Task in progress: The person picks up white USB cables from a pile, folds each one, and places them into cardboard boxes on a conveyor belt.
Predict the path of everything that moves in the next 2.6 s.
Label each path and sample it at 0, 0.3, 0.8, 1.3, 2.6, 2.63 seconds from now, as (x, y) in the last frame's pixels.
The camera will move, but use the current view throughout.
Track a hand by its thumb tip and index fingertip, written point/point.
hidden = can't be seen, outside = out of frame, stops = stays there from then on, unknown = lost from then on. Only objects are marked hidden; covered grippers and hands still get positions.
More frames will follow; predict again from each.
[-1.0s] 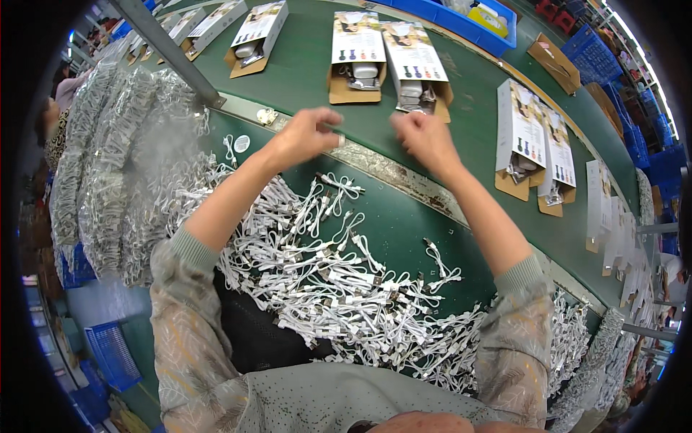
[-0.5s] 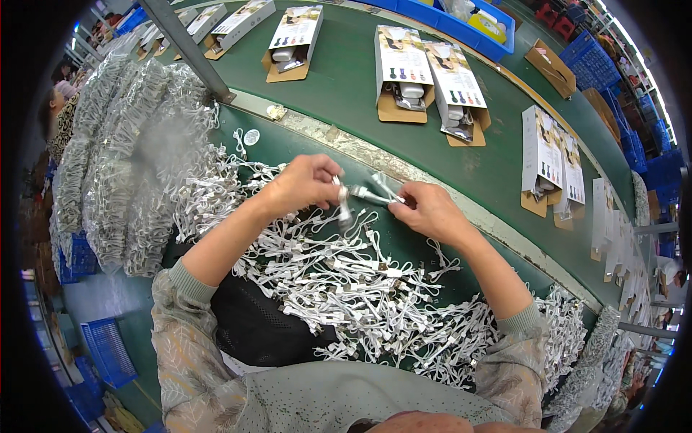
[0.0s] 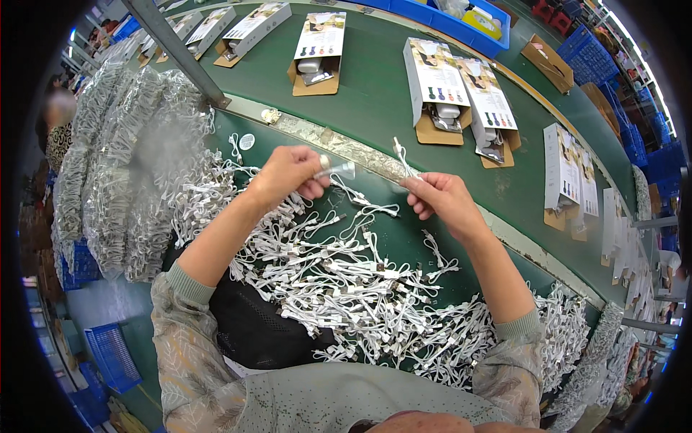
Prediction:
folded white USB cable: (333, 170) (326, 129) (275, 81) (305, 66) hidden hidden
folded white USB cable: (407, 162) (370, 124) hidden hidden hidden hidden
left hand: (326, 160)/(323, 172) (307, 135)/(311, 139) (269, 87)/(267, 91) (305, 71)/(302, 63) (320, 99)/(315, 79) (322, 110)/(317, 85)
right hand: (409, 181)/(405, 191) (372, 132)/(364, 139) (401, 136)/(408, 156) (423, 196)/(435, 208) stops

